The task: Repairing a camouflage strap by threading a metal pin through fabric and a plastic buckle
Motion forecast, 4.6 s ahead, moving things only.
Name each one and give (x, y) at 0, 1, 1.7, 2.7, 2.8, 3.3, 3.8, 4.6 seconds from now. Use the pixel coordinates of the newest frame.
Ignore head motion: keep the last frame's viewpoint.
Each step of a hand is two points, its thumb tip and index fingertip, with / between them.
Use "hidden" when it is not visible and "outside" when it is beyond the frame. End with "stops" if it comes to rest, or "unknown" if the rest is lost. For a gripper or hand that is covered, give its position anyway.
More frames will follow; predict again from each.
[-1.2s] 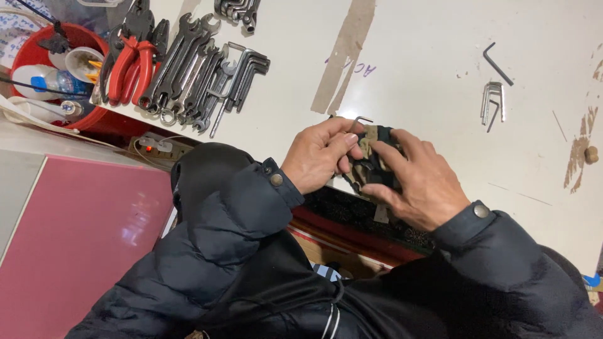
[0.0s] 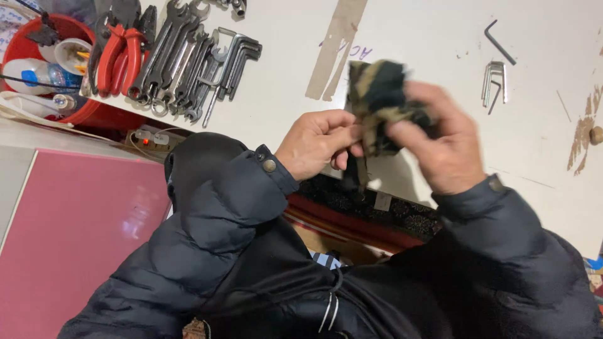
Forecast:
camouflage cloth: (382, 108) (394, 99) (385, 96) (377, 101) (371, 102) (379, 97) (374, 96) (376, 103)
small metal hex key: hidden (360, 113) (371, 124) (372, 121) (366, 108) (369, 127) (372, 111) (370, 128)
left hand: (363, 128)/(365, 140) (356, 124)/(361, 123) (365, 135)/(369, 134) (364, 132)/(371, 136) (356, 124)/(366, 124) (362, 134)/(370, 141) (357, 125)/(368, 129) (365, 139)/(367, 148)
right hand: (395, 126)/(398, 90) (415, 124)/(386, 111) (397, 112)/(393, 106) (381, 125)/(386, 118) (392, 119)/(400, 108) (378, 127)/(378, 116) (401, 113)/(405, 104) (389, 129)/(384, 123)

